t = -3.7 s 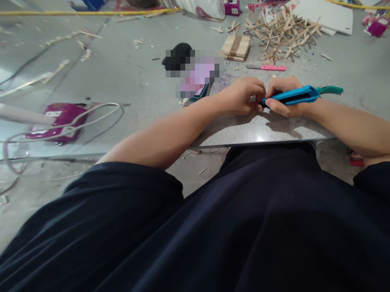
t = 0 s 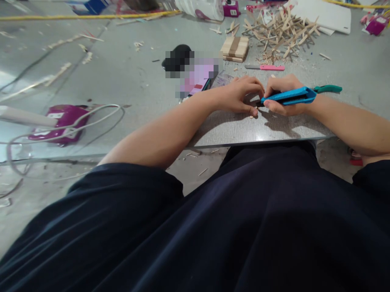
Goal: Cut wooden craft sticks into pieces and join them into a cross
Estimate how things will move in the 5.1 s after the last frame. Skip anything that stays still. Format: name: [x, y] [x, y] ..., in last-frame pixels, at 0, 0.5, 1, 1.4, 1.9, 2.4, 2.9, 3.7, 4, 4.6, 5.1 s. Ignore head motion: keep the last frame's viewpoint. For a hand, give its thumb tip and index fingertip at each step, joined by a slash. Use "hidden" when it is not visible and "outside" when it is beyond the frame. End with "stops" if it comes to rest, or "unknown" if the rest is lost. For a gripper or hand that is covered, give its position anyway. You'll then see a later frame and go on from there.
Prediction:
blue utility knife: [289, 97] [289, 97] [289, 97] [289, 97] [288, 98] [288, 97] [288, 97] [288, 97] [289, 96] [290, 95] [297, 89]
left hand: [255, 114]/[260, 102] [260, 111]/[266, 103] [261, 110]/[265, 103] [261, 110]/[264, 103] [261, 111]/[267, 102] [261, 111]/[266, 102] [256, 121]/[266, 102] stops
right hand: [260, 113]/[266, 102] [258, 111]/[265, 102] [259, 109]/[264, 100] [259, 108]/[263, 101] [258, 111]/[263, 101] [258, 113]/[264, 101] [258, 111]/[263, 102] [259, 108]/[265, 101] [259, 105]/[263, 102] [258, 106]/[263, 101] [268, 92]/[269, 93]

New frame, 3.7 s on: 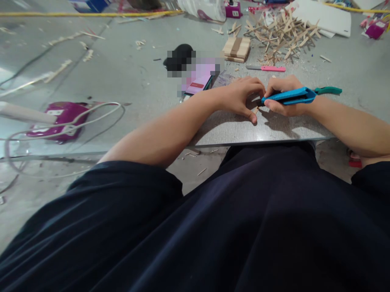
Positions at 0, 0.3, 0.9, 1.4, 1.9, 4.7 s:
blue utility knife: [289, 97] [289, 96] [290, 96] [298, 90] [292, 94] [287, 101]
left hand: [256, 122]/[265, 103] [255, 122]/[264, 103] [256, 122]/[266, 102] [257, 123]/[265, 101] [257, 122]/[266, 101] [261, 111]/[265, 106]
right hand: [260, 109]/[266, 102] [260, 105]/[264, 102] [259, 106]/[264, 101] [269, 93]/[270, 93] [260, 105]/[268, 101] [260, 111]/[261, 102]

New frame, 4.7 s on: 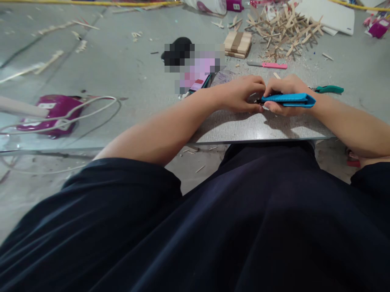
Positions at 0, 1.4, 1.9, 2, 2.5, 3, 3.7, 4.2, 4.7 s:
blue utility knife: [288, 100] [285, 104] [286, 100] [287, 100] [291, 94] [295, 90] [293, 92] stops
left hand: [261, 109]/[265, 104] [261, 106]/[264, 104] [260, 109]/[266, 101] [259, 110]/[267, 101] [258, 116]/[267, 99] stops
right hand: [261, 110]/[262, 100] [261, 113]/[260, 101] [264, 109]/[259, 99] [264, 108]/[260, 99] [264, 103]/[264, 98] [265, 97]/[267, 97] stops

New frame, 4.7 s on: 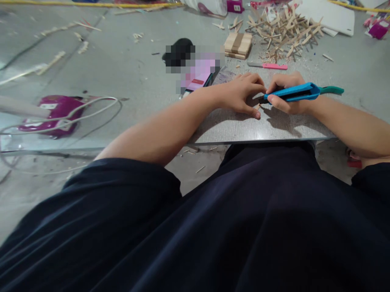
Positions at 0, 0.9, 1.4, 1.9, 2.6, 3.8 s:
blue utility knife: [292, 93] [289, 100] [285, 105] [283, 108] stops
right hand: [264, 100]/[266, 99] [265, 106]/[262, 100] [263, 112]/[259, 101] stops

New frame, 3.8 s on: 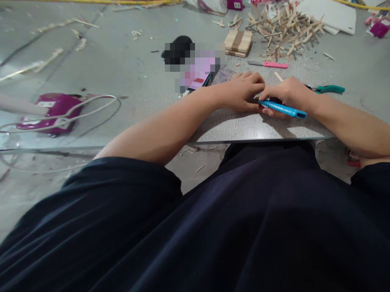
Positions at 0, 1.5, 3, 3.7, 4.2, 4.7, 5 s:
blue utility knife: [282, 108] [295, 85] stops
right hand: [263, 112]/[258, 101] [263, 91]/[263, 92] [264, 92]/[264, 93] [262, 93]/[269, 94] stops

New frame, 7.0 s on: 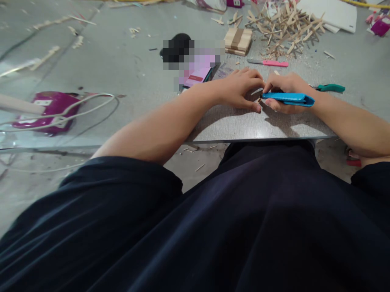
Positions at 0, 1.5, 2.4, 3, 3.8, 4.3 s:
blue utility knife: [288, 98] [282, 109] [282, 107] [281, 109] stops

